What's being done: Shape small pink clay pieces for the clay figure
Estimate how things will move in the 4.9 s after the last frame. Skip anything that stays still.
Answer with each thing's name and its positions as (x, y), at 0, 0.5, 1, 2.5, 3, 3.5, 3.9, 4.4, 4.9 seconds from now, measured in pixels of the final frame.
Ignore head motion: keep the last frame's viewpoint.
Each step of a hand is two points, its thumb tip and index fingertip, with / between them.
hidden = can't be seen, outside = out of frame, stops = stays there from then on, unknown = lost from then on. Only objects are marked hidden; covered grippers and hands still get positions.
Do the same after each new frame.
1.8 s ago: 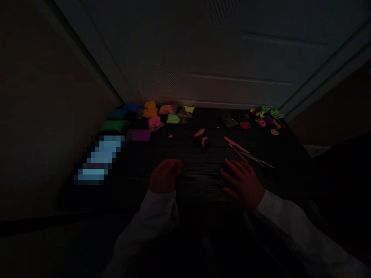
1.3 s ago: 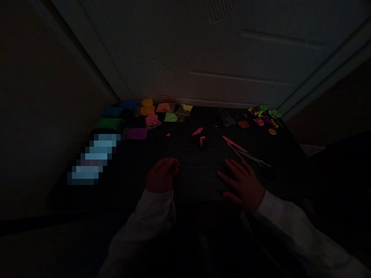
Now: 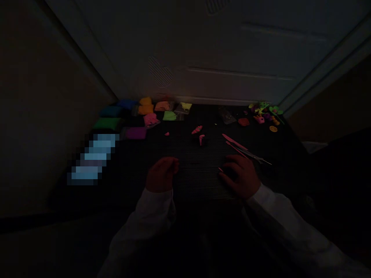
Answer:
thin pink clay strand: (220, 170) (219, 167) hidden hidden hidden hidden hidden (225, 159) (221, 166)
right hand: (223, 174)/(224, 167) (221, 170)/(222, 169) (215, 189)/(213, 167) (221, 186)/(218, 165) (220, 187)/(217, 166) (219, 187)/(216, 165) (228, 168)/(229, 156) (227, 162)/(228, 162) (228, 172)/(227, 165)

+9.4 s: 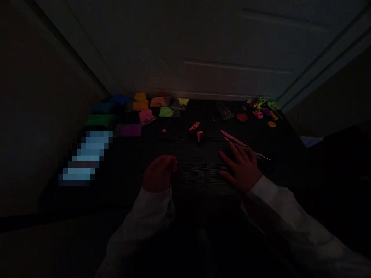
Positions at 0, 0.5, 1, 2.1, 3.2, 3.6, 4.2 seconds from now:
left hand: (171, 157)/(171, 158) (172, 158)/(171, 159) (172, 157)/(171, 158) (172, 157)/(171, 158) (191, 160)/(194, 159) (201, 169)/(206, 168) (184, 161)/(187, 159)
right hand: (220, 174)/(220, 155) (220, 176)/(217, 155) (221, 173)/(219, 154) (220, 173)/(219, 152) (227, 166)/(227, 147) (225, 171)/(223, 153) (205, 195)/(198, 170)

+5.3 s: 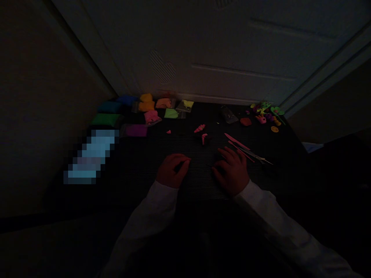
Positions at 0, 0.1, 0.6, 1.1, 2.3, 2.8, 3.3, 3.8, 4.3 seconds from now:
right hand: (214, 168)/(215, 167) (214, 169)/(215, 168) (216, 179)/(217, 169) (209, 189)/(210, 167) (208, 192)/(207, 168) (211, 181)/(215, 159) (219, 167)/(220, 165) (218, 179)/(218, 177) (211, 191)/(209, 167)

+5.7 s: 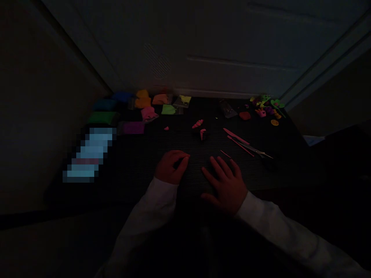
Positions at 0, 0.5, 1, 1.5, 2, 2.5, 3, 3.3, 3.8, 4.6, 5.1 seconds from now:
right hand: (205, 194)/(205, 168) (207, 188)/(208, 165) (206, 193)/(204, 168) (212, 181)/(212, 158) (218, 170)/(218, 168) (218, 174)/(219, 168) (208, 187)/(208, 163) (209, 187)/(209, 163) (207, 190)/(207, 164) stops

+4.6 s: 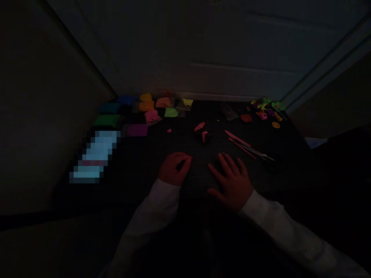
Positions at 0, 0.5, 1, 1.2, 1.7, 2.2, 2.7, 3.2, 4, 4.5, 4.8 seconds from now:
left hand: (189, 161)/(191, 159) (190, 161)/(191, 159) (190, 161)/(191, 159) (190, 161)/(191, 159) (190, 161)/(191, 159) (190, 161)/(192, 159) (190, 161)/(191, 159) (190, 161)/(191, 159) (189, 161)/(191, 159) (213, 161)/(216, 156) (213, 159)/(216, 155)
right hand: (209, 191)/(209, 166) (207, 193)/(207, 167) (213, 184)/(215, 160) (221, 176)/(223, 155) (211, 187)/(212, 163) (212, 186)/(211, 163) (211, 187)/(210, 163) (212, 186)/(211, 163) (225, 171)/(228, 153) (224, 166)/(224, 164) (224, 166)/(223, 164)

